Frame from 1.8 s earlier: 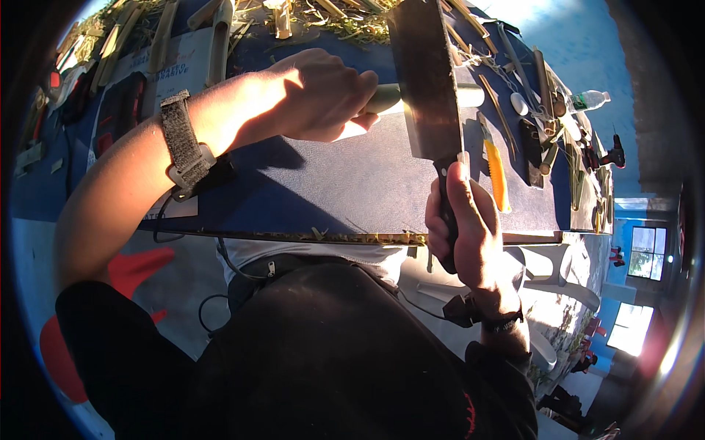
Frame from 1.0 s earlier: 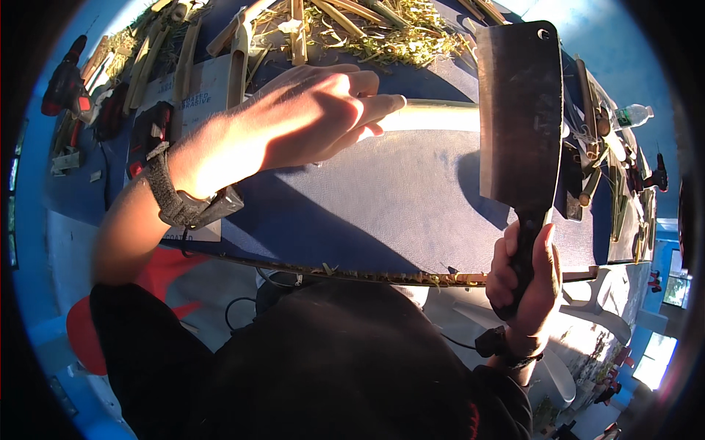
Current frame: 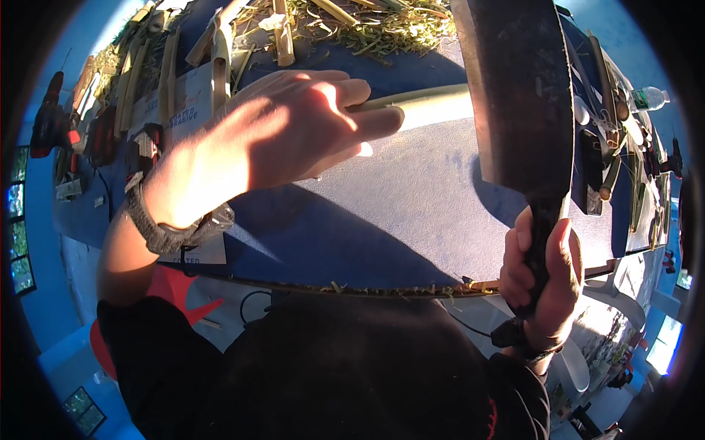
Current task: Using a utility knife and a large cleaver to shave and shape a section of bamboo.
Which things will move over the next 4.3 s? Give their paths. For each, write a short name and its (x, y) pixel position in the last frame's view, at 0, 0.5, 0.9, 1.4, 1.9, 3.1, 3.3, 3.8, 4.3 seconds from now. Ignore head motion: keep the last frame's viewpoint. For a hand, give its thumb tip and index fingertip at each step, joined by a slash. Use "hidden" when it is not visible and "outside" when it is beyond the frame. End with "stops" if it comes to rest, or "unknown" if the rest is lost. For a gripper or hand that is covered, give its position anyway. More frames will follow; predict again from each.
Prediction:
large cleaver with black handle: (527, 132) (492, 125) (466, 121) (435, 124) (446, 127) (431, 130) (436, 140) (410, 101) (414, 115)
green bamboo tube section: (410, 110) (397, 109) (392, 102) (387, 106) (388, 107) (381, 103) (381, 102) (381, 100) (378, 96)
left hand: (342, 141)/(378, 118) (363, 154)/(383, 111) (364, 142)/(353, 109) (364, 132)/(354, 117) (375, 123)/(358, 105) (378, 121)/(355, 117) (376, 118)/(352, 112) (364, 114)/(348, 100) (365, 118)/(362, 92)
right hand: (561, 212)/(521, 241) (537, 198)/(505, 242) (504, 187)/(483, 235) (479, 196)/(459, 244) (482, 208)/(460, 263) (457, 206)/(439, 266) (458, 218)/(438, 271) (443, 170)/(437, 237) (444, 181)/(436, 240)

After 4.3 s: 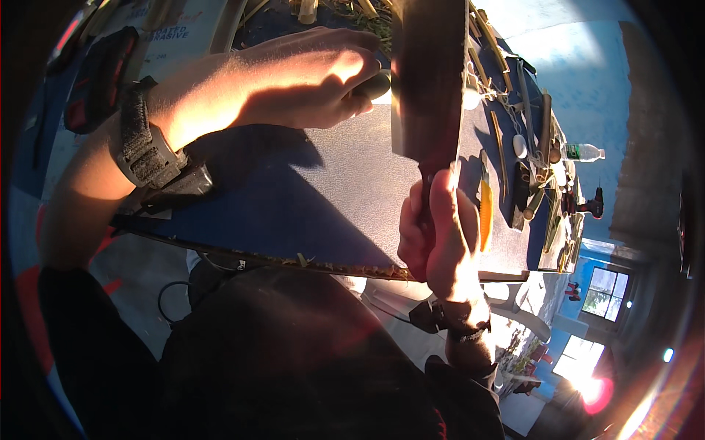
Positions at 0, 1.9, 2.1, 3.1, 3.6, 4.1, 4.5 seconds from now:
large cleaver with black handle: (427, 110) (430, 83) (429, 94) (419, 99) (414, 99) (417, 98) (424, 119)
left hand: (362, 100)/(367, 77) (359, 107)/(355, 82) (366, 105)/(361, 78) (354, 98)/(357, 66) (363, 94)/(351, 72) (365, 96)/(353, 73) (370, 101)/(366, 72)
right hand: (441, 168)/(415, 220) (451, 114)/(417, 174) (447, 135)/(419, 199) (433, 154)/(407, 203) (422, 159)/(401, 209) (426, 160)/(408, 211) (439, 185)/(411, 232)

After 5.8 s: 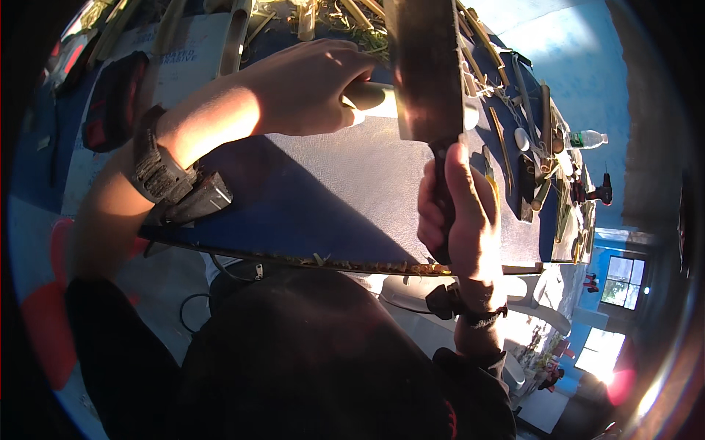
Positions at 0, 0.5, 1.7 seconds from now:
large cleaver with black handle: (430, 93) (540, 134) (507, 119)
green bamboo tube section: (382, 100) (379, 93) (282, 193)
left hand: (346, 108)/(360, 76) (328, 90)/(348, 61) (196, 237)/(210, 216)
right hand: (457, 144)/(433, 200) (552, 187)/(510, 205) (487, 156)/(490, 197)

